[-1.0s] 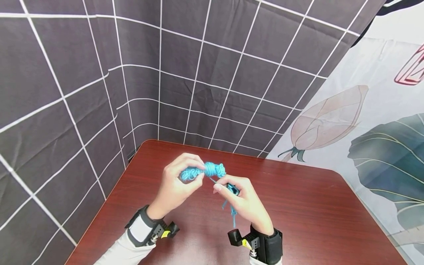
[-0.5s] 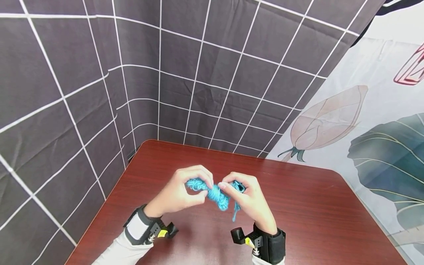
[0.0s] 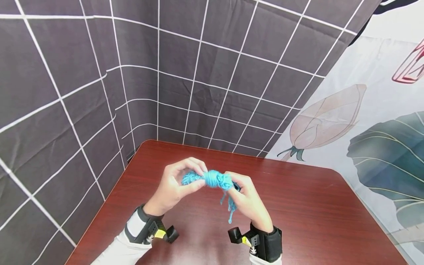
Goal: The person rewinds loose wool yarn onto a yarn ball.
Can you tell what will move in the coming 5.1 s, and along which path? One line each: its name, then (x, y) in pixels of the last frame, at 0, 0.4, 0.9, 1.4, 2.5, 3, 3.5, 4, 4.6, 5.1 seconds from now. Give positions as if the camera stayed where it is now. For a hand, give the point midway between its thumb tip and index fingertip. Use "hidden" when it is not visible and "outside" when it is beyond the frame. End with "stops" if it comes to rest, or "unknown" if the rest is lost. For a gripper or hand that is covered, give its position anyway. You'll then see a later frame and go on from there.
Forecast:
blue yarn bundle: (209, 179) (204, 170) (212, 196) (208, 175) (212, 194) (205, 170) (207, 177) (212, 194) (204, 169) (211, 192)
left hand: (206, 180) (204, 172) (212, 194) (204, 176) (210, 193) (203, 171) (208, 180) (210, 192) (204, 172) (211, 192)
right hand: (220, 187) (214, 189) (219, 187) (218, 187) (222, 185) (213, 184) (216, 186) (220, 184) (211, 188) (220, 186)

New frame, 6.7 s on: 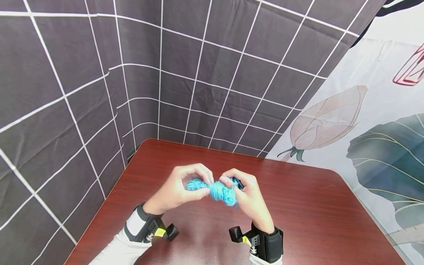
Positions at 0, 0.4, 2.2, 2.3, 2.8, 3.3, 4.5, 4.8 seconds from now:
blue yarn bundle: (213, 191) (208, 170) (210, 179) (210, 188) (210, 178) (207, 171) (206, 167) (210, 176)
left hand: (211, 189) (205, 174) (212, 183) (213, 188) (207, 178) (208, 174) (206, 170) (211, 181)
right hand: (223, 182) (215, 188) (218, 186) (219, 185) (221, 183) (215, 187) stops

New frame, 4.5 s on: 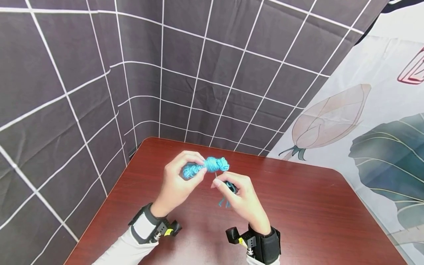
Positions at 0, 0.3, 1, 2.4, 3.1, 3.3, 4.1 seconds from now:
blue yarn bundle: (207, 166) (211, 175) (212, 177) (211, 175) (211, 177) (214, 191) (208, 168)
left hand: (207, 169) (212, 180) (209, 178) (208, 176) (212, 180) (215, 190) (208, 171)
right hand: (216, 187) (218, 186) (224, 183) (224, 182) (221, 183) (222, 182) (213, 187)

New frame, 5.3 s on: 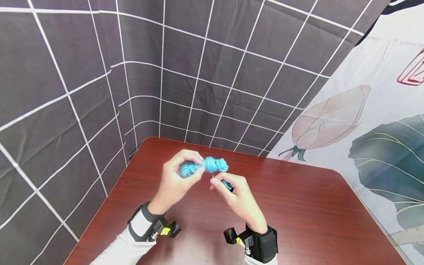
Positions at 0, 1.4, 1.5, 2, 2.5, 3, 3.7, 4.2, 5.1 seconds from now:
blue yarn bundle: (207, 166) (208, 170) (206, 166) (215, 189) (216, 188) (204, 164) (217, 202) (206, 167) (217, 195)
left hand: (205, 169) (205, 172) (204, 169) (217, 188) (213, 187) (204, 167) (217, 200) (204, 170) (217, 194)
right hand: (215, 185) (221, 182) (219, 183) (224, 181) (226, 182) (218, 184) (226, 180) (221, 182) (226, 179)

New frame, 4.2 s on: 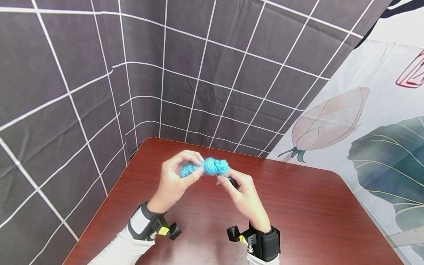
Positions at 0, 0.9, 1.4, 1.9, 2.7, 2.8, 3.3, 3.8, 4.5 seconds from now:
blue yarn bundle: (207, 167) (217, 195) (212, 178) (205, 167) (217, 201) (216, 203) (205, 167) (204, 168) (216, 194)
left hand: (205, 170) (218, 194) (209, 180) (207, 168) (217, 200) (216, 202) (202, 168) (205, 168) (215, 195)
right hand: (221, 182) (226, 179) (223, 180) (219, 182) (227, 176) (229, 174) (227, 175) (228, 178) (233, 170)

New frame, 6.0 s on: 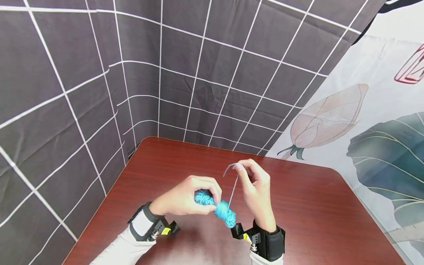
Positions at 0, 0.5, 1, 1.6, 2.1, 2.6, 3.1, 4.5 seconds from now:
blue yarn bundle: (217, 207) (212, 190) (195, 157) (213, 194) (214, 200) (203, 164) (207, 171) (207, 193)
left hand: (217, 206) (209, 189) (195, 160) (214, 195) (212, 197) (200, 167) (208, 174) (209, 195)
right hand: (237, 169) (217, 178) unknown

